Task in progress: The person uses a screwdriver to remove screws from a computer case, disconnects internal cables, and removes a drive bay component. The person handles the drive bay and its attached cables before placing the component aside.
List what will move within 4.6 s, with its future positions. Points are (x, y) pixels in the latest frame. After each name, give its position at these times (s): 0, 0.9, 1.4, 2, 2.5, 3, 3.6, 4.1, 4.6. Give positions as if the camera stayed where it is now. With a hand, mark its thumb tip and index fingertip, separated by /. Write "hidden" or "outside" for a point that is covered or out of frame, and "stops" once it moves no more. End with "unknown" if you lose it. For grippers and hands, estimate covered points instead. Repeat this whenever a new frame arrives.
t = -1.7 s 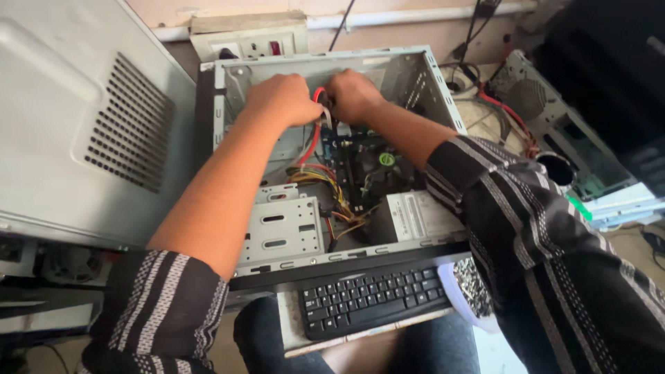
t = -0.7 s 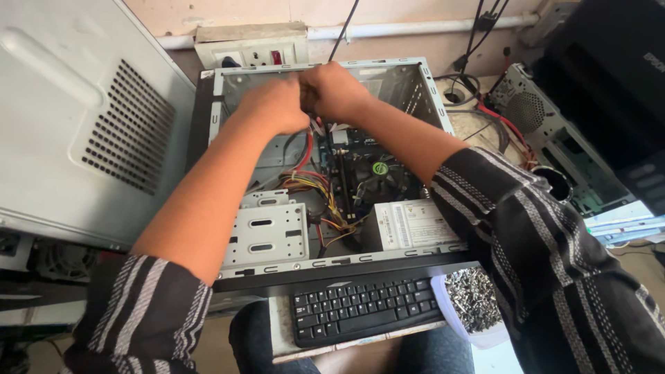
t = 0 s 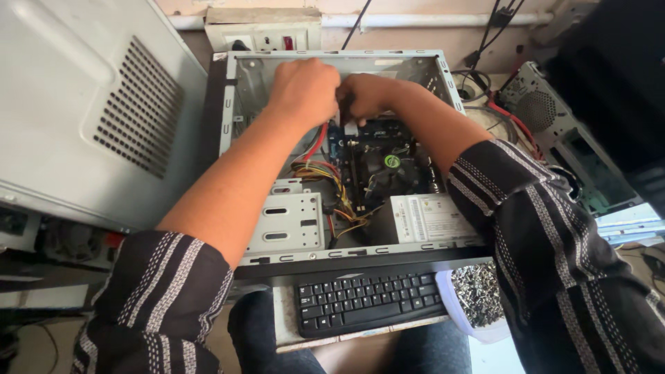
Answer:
left hand: (327, 98)/(326, 92) (326, 104)/(324, 92) (326, 104)/(322, 92) (321, 102)/(316, 91) (316, 103)/(308, 96) (309, 111)/(298, 105) (314, 113)/(304, 104) (315, 109)/(305, 100) (314, 116)/(305, 106)

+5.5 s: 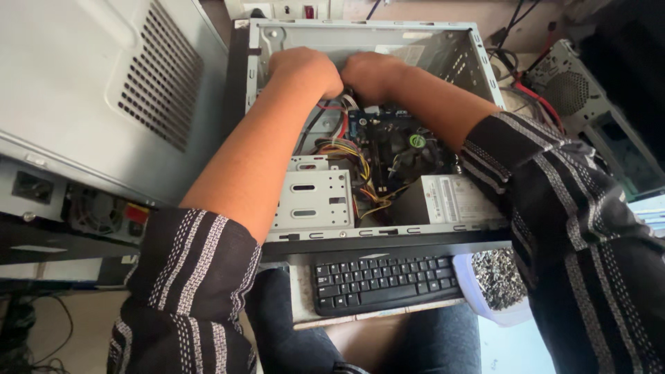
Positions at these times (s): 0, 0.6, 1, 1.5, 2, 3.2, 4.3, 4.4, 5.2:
left hand: (318, 90)/(316, 85) (320, 89)/(309, 86) (307, 84)/(302, 72) (314, 81)/(305, 66) (313, 76)/(306, 64) (319, 72)/(313, 61) (337, 73)/(330, 65) (341, 73)/(330, 65) (346, 69)/(334, 63)
right hand: (358, 101)/(356, 93) (361, 95)/(360, 88) (356, 97)/(360, 87) (355, 98)/(359, 87) (358, 97)/(361, 90) (363, 102)/(367, 89) (357, 89)/(355, 81) (355, 87)/(354, 80) (359, 87)/(360, 82)

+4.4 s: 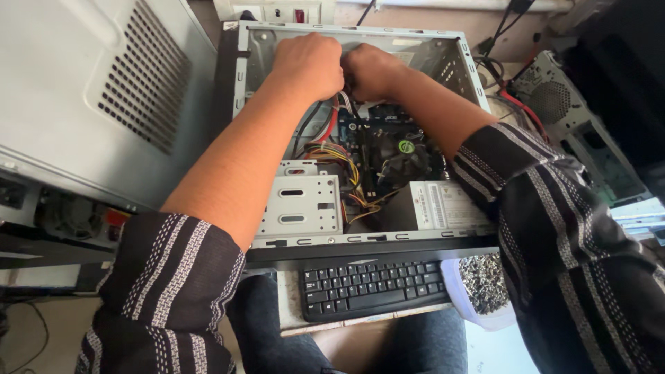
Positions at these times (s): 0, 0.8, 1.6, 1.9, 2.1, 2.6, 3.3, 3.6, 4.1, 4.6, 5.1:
bundle of red, grey and black data cables: (335, 114) (333, 115) (338, 106) (342, 106) (342, 105) (341, 107) (338, 110) (340, 106) (342, 106) (338, 117) (337, 127)
left hand: (337, 75)/(326, 67) (342, 71)/(330, 65) (336, 42)/(319, 35) (337, 46)/(321, 40) (338, 50)/(322, 45) (338, 52)/(323, 46) outside (284, 96)/(292, 87) (273, 95)/(269, 97) (307, 164)/(287, 172) (297, 162)/(274, 162)
right hand: (350, 89)/(349, 82) (354, 89)/(355, 84) (350, 98)/(361, 85) (356, 97)/(358, 83) (356, 96)/(361, 83) (353, 95)/(361, 83) (353, 97)/(356, 86) (354, 94)/(349, 85) (359, 89)/(347, 90) (351, 101)/(345, 89) (356, 107)/(346, 94)

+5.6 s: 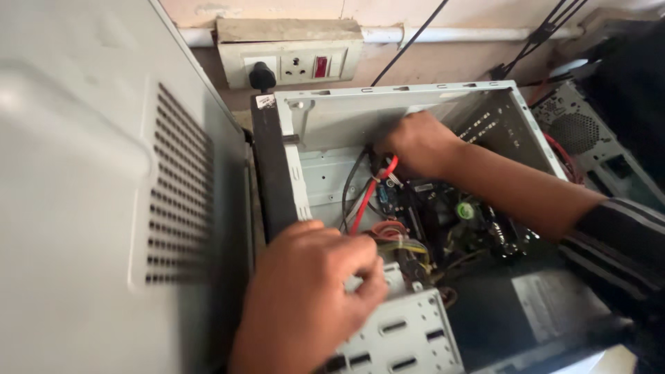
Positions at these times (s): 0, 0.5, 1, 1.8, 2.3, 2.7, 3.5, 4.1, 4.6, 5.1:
bundle of red, grey and black data cables: (374, 183) (367, 174) (363, 174) (368, 172) (362, 191) (368, 187) (379, 189) stops
left hand: (378, 272)/(360, 277) (384, 259)/(355, 268) (386, 269)/(364, 276) (374, 250)/(348, 266) (386, 258)/(358, 270) (380, 255)/(352, 267) (354, 237)/(338, 256) stops
right hand: (399, 161)/(383, 151) (402, 159)/(401, 151) (396, 154)/(390, 148) (407, 142)/(381, 132) (382, 175)/(372, 162) (382, 157)/(379, 150) (386, 145)/(383, 143) (395, 152)/(395, 151) (392, 151)/(393, 150) (393, 147)/(394, 147)

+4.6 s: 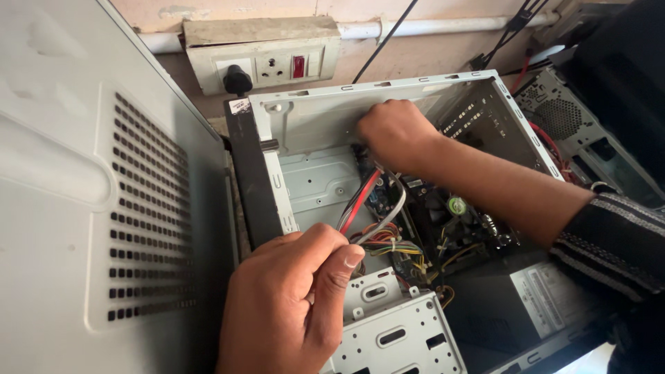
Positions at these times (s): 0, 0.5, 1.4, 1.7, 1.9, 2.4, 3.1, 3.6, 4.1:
bundle of red, grey and black data cables: (368, 187) (368, 187) (357, 183) (352, 184) (363, 182) (441, 191) (361, 163) stops
small laptop hard drive: hidden hidden hidden hidden hidden hidden outside outside (547, 322)
left hand: (356, 244)/(335, 269) (355, 243)/(335, 267) (362, 247)/(341, 271) (359, 243)/(339, 261) (374, 234)/(364, 258) (477, 211)/(451, 216) (358, 229)/(348, 233) (364, 241)/(349, 256) (313, 220)/(300, 230)
right hand: (382, 146)/(382, 144) (382, 142)/(383, 142) (374, 144)/(376, 141) (373, 148)/(376, 149) (403, 152)/(406, 154) (630, 287)/(599, 269) outside outside (605, 345)/(603, 327)

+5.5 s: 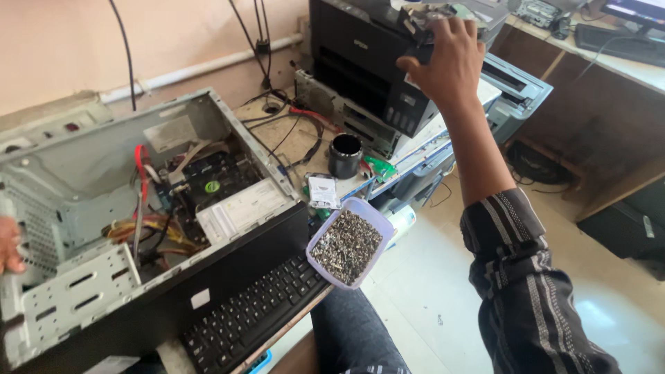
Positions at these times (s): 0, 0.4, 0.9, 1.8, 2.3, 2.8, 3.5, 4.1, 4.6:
large desktop hard drive: (428, 19) (417, 9) outside outside (43, 214) (47, 220) (59, 242) (45, 251) (48, 247)
left hand: (23, 221)/(31, 233) (12, 231)/(18, 243) outside outside outside outside outside outside outside
right hand: (408, 60)/(432, 27) (436, 30)/(442, 24) outside outside (1, 181)/(6, 203) (25, 192)/(30, 201) (32, 206)/(20, 228) outside/(16, 225) (12, 222)/(42, 228)

